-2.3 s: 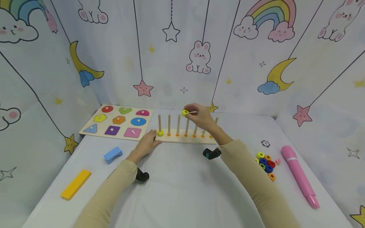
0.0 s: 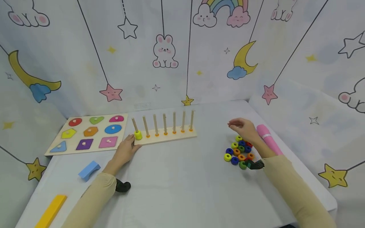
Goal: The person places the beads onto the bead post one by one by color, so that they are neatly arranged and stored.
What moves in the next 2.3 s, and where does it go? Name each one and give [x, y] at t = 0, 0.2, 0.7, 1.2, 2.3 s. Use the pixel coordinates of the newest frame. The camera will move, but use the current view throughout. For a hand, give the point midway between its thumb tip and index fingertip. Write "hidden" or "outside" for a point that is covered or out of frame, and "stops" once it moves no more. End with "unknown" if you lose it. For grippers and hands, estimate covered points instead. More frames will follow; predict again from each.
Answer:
yellow bead: [239, 139] [239, 139] [239, 139] [220, 126] [130, 114]
right hand: [231, 125] [240, 131] [238, 137] [222, 123] [133, 112]

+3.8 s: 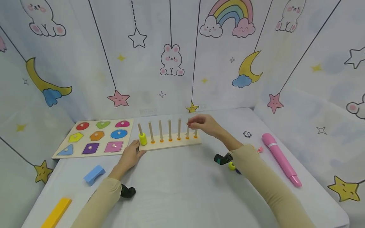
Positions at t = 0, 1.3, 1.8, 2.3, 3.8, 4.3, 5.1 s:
yellow bead: hidden [238, 153] [237, 149] [216, 123] [138, 123] [141, 133] [141, 133]
right hand: [190, 124] [238, 151] [237, 147] [216, 121] [134, 120] [157, 115] [228, 136]

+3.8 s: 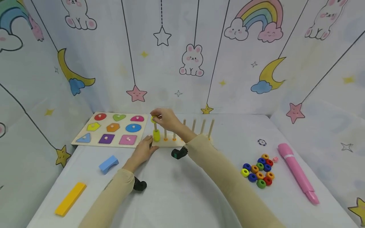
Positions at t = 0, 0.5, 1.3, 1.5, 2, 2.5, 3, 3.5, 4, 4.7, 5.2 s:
yellow bead: [154, 120] [156, 129] stops
yellow bead: [245, 172] [245, 172] [245, 172] [245, 172] [245, 172] [245, 168] [222, 139] [176, 121] [155, 117] [156, 125] [156, 125]
right hand: [152, 117] [175, 114] [245, 142] [252, 152] [248, 171] [247, 168] [224, 138] [177, 119] [154, 115] [162, 115] [202, 123]

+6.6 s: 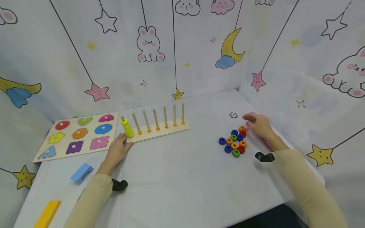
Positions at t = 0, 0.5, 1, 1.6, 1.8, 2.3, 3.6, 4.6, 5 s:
orange bead: [242, 129] [238, 129] [213, 114] [166, 103] [153, 104] [132, 112] [137, 133] stops
right hand: [246, 120] [239, 126] [214, 112] [167, 99] [152, 102] [129, 110] [198, 117] [244, 145] [245, 142]

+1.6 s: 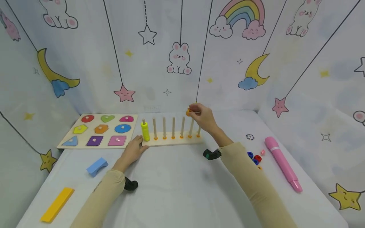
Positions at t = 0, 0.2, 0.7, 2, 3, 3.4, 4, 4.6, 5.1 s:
orange bead: [189, 113] [176, 112] [155, 117] [156, 137] stops
orange bead: [259, 168] [259, 168] [259, 168] hidden [258, 168] [261, 166] [208, 132] [160, 116] [154, 116]
right hand: [191, 110] [176, 110] [154, 114] [218, 131] [261, 167] [263, 164] [211, 131] [161, 113] [154, 114]

